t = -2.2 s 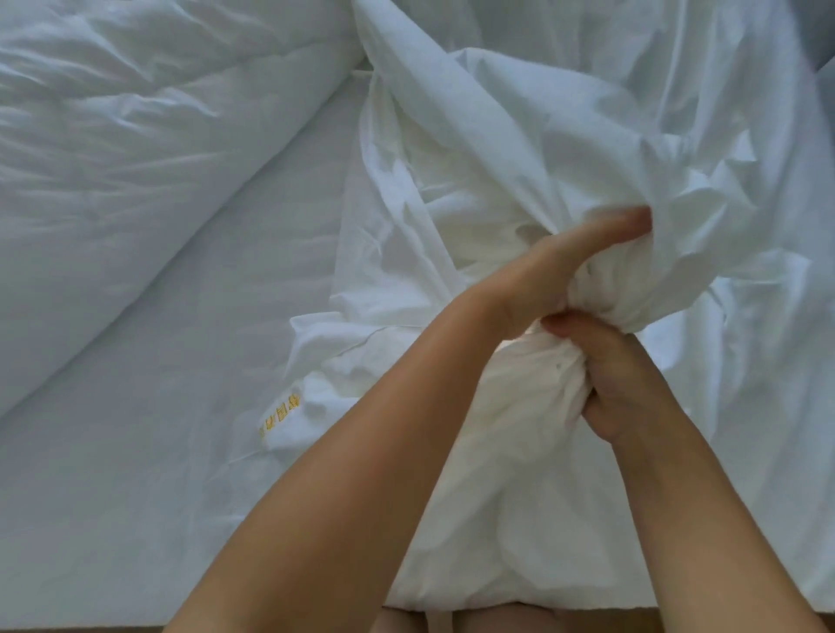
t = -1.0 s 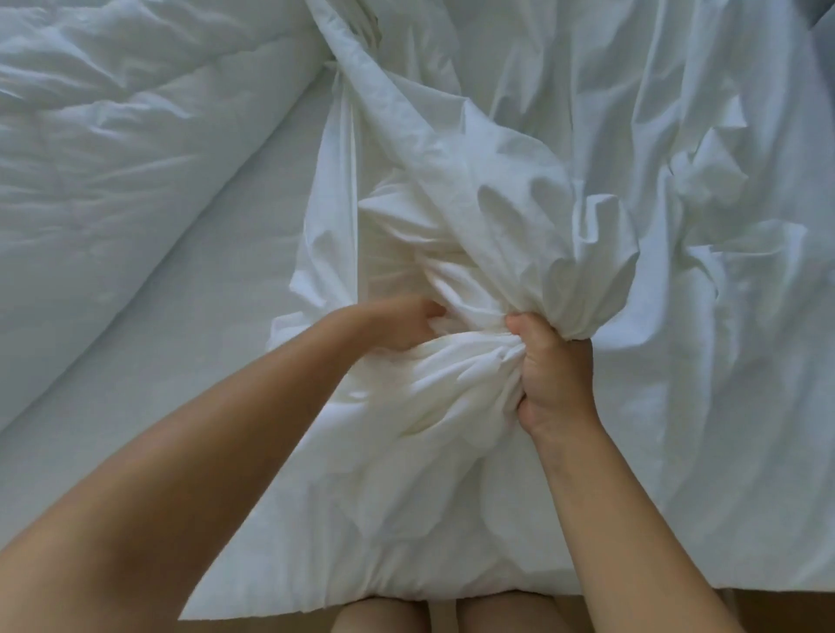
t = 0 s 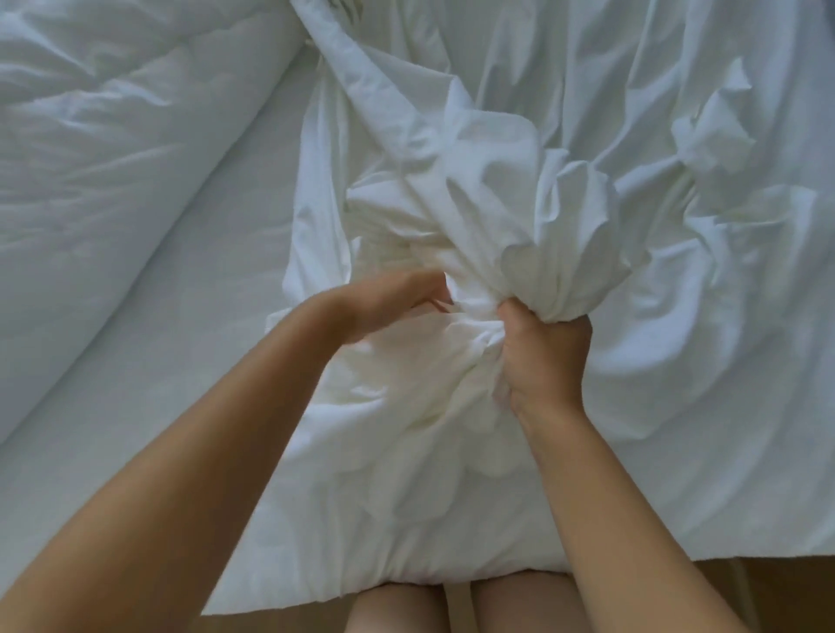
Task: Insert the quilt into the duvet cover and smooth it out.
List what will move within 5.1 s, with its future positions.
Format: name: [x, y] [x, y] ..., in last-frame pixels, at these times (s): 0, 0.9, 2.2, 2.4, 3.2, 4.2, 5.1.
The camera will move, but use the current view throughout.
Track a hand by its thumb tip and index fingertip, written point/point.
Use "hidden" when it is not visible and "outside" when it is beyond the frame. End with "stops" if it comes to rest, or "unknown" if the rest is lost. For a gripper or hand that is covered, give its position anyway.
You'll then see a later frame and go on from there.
white duvet cover: [509, 215] [513, 221] [595, 234] [594, 232] [569, 210] [617, 242] [634, 251]
left hand: [454, 304]/[454, 322] [507, 348]/[525, 354] [515, 376]/[551, 393] [526, 389]/[542, 390] [500, 375]/[523, 364] [534, 392]/[554, 391] [537, 400]/[558, 387]
right hand: [493, 297]/[506, 282] [479, 363]/[466, 380] [539, 359]/[518, 376] [554, 360]/[548, 400] [517, 364]/[514, 356] [607, 317]/[591, 330] [643, 344]/[640, 370]

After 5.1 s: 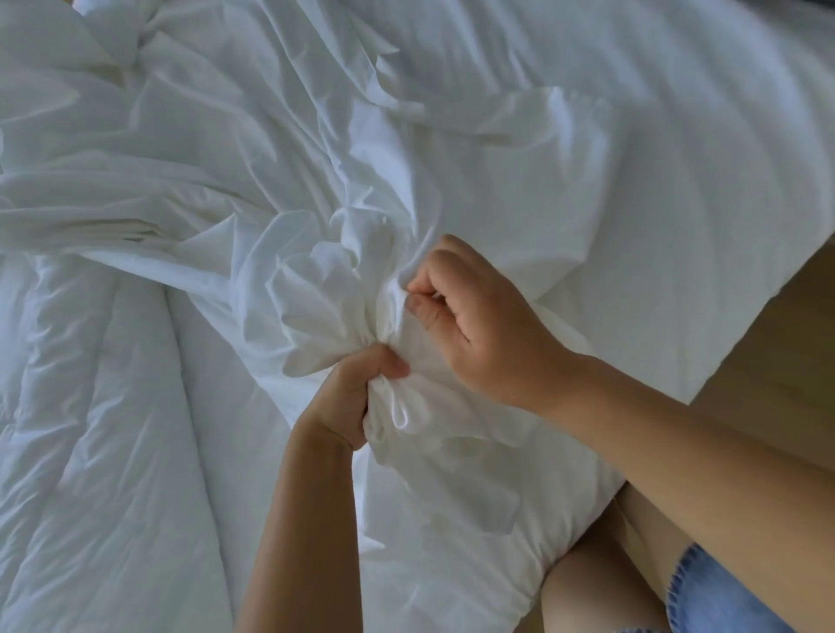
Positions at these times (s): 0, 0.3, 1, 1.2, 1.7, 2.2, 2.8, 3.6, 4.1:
white duvet cover: [346, 241] [335, 232] [295, 238] [316, 248] [391, 239] [414, 236] [464, 233] [442, 288] [413, 292]
left hand: [408, 379]/[432, 347] [384, 376]/[413, 326] [391, 365]/[401, 346] [380, 360]/[377, 351] [438, 349]/[443, 336] [443, 354]/[452, 364] [445, 331]/[458, 337] [461, 381]/[464, 386] [437, 409]/[460, 379]
right hand: [410, 288]/[421, 308] [408, 315]/[427, 315] [304, 273]/[326, 276] [453, 277]/[465, 263] [508, 249]/[508, 242] [664, 228]/[578, 215] [691, 308]/[682, 313] [668, 417]/[676, 421] [443, 367]/[448, 375]

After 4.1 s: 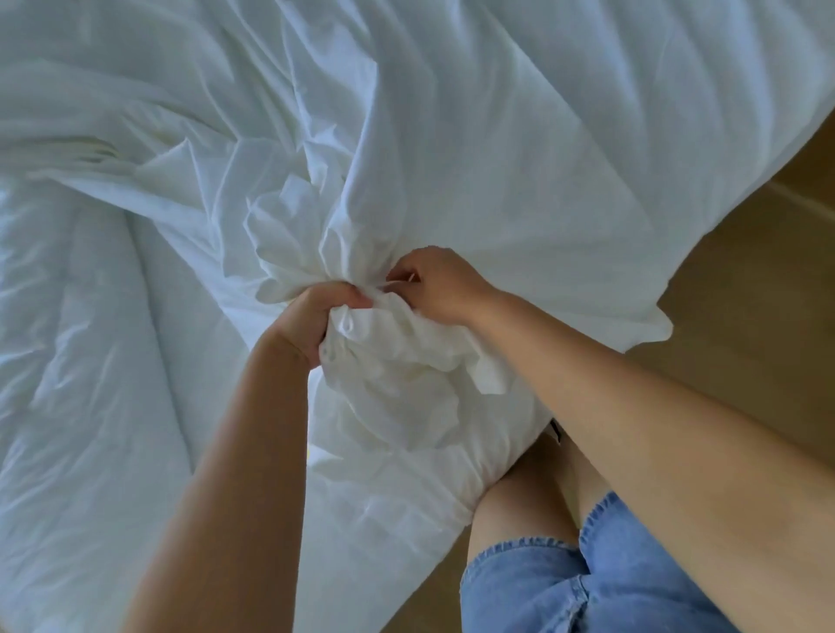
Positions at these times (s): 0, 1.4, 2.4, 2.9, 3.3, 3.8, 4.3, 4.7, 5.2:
white duvet cover: [352, 202] [218, 166] [235, 136] [251, 143] [279, 117] [289, 124] [283, 152] [282, 156] [291, 160]
left hand: [369, 311]/[394, 288] [345, 205]/[319, 251] [352, 210]/[354, 184] [304, 258]/[299, 255] [343, 196]/[355, 177] [338, 236]/[350, 225] [349, 263]/[364, 237] [349, 234]/[356, 227] [346, 279]/[349, 250]
right hand: [385, 282]/[392, 292] [227, 172]/[249, 162] [234, 144]/[269, 153] [280, 178]/[313, 170] [338, 196]/[364, 177] [366, 209]/[401, 244] [333, 194]/[340, 214] [336, 306]/[329, 256] [383, 276]/[402, 281]

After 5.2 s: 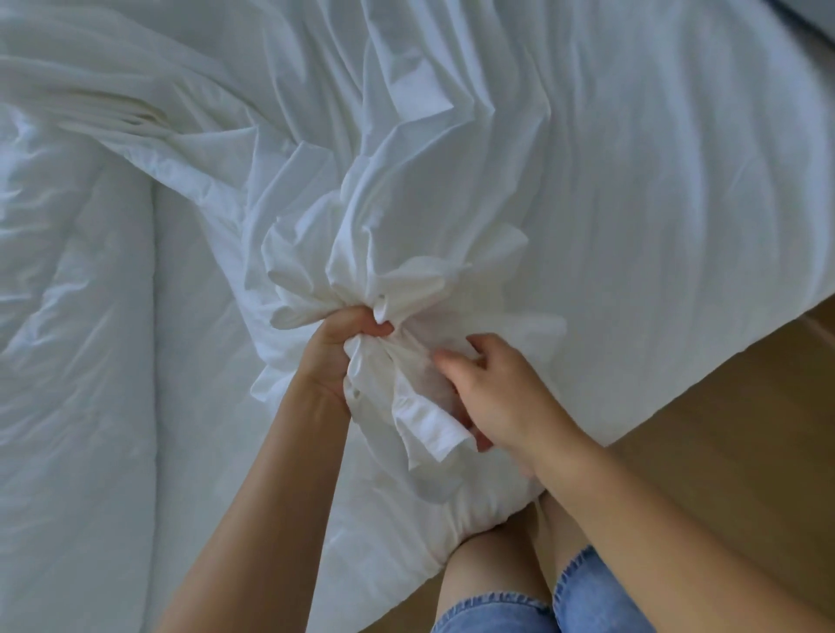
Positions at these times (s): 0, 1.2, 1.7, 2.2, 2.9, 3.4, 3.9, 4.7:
white duvet cover: [365, 209] [404, 243] [365, 257] [354, 261] [369, 267] [363, 260] [310, 229] [314, 199]
left hand: [393, 342]/[403, 315] [413, 315]/[423, 298] [385, 320]/[409, 335] [400, 351]/[402, 347] [392, 350]/[406, 328] [389, 312]/[407, 312] [322, 386]/[371, 318] [348, 311]/[391, 304]
right hand: [430, 346]/[443, 348] [566, 363]/[611, 383] [331, 423]/[354, 403] [423, 357]/[425, 385] [611, 398]/[609, 386] [412, 338]/[411, 349] [333, 280]/[343, 210] [372, 226]/[362, 231]

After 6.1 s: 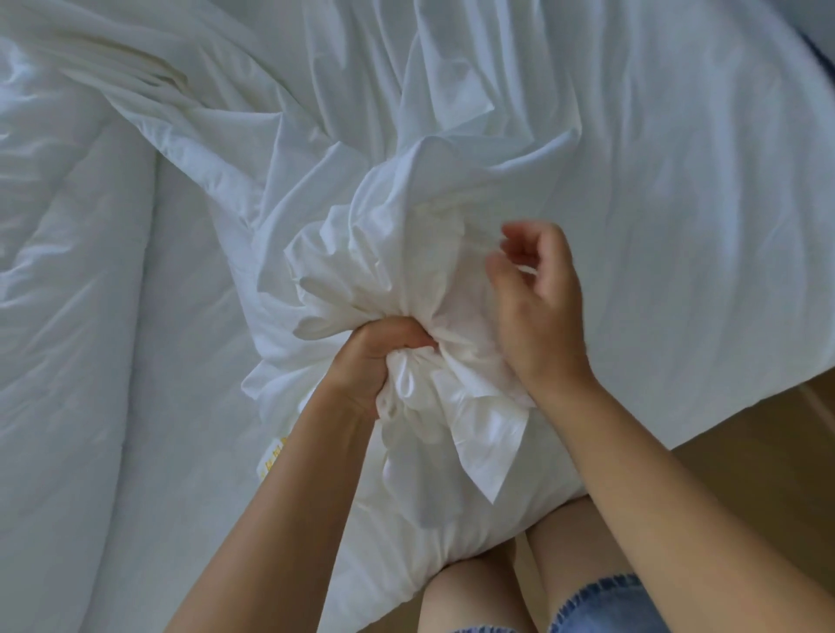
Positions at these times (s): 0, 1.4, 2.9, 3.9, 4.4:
white duvet cover: [391, 215] [262, 260] [138, 416] [167, 363] [253, 339]
white stitched quilt: [68, 307] [68, 307] outside outside outside
left hand: [430, 352]/[441, 334] [303, 363]/[311, 370] [128, 514]/[115, 486] [253, 516]/[235, 498] [191, 427]/[138, 412]
right hand: [491, 255]/[498, 236] [213, 393]/[241, 359] [158, 472]/[151, 462] [230, 443]/[229, 428] [288, 450]/[277, 434]

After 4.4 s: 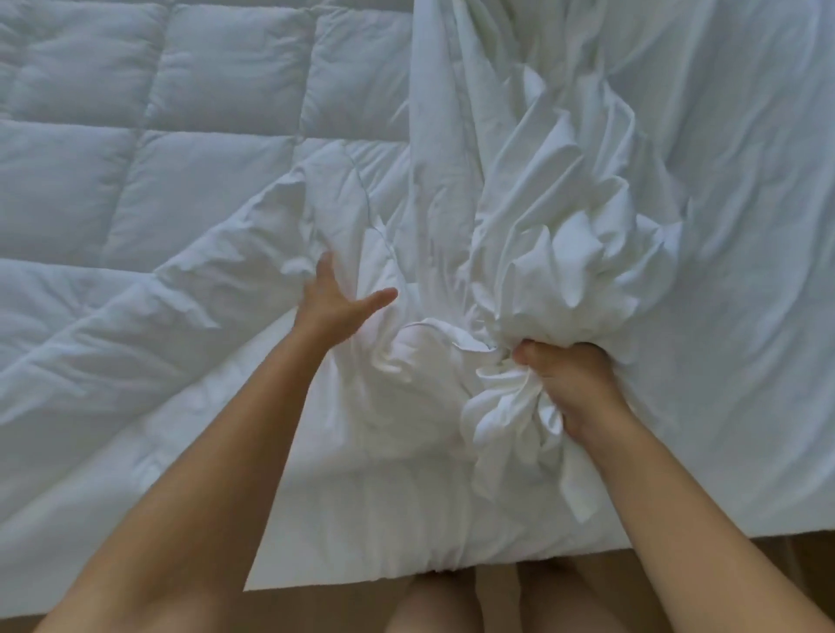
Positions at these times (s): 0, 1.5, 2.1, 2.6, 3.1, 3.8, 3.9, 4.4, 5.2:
white duvet cover: [568, 235] [644, 279] [663, 219] [599, 210] [589, 250] [603, 263] [598, 268] [582, 249] [584, 255]
white stitched quilt: [215, 222] [273, 521] [185, 353] [242, 213] [313, 244] stops
left hand: [394, 290]/[332, 255] [579, 594]/[473, 549] [373, 153]/[403, 167] [503, 265]/[483, 245] [487, 380]/[483, 383] [593, 366]/[577, 335] [601, 379]/[578, 334] [567, 324]/[562, 298] [570, 325]/[557, 304]
right hand: [509, 346]/[515, 326] [579, 387]/[601, 385] [612, 392]/[635, 379] [542, 384]/[552, 395] [540, 386]/[552, 385] [531, 372]/[532, 354] [526, 381]/[517, 365] [585, 371]/[551, 343] [575, 337]/[560, 343]

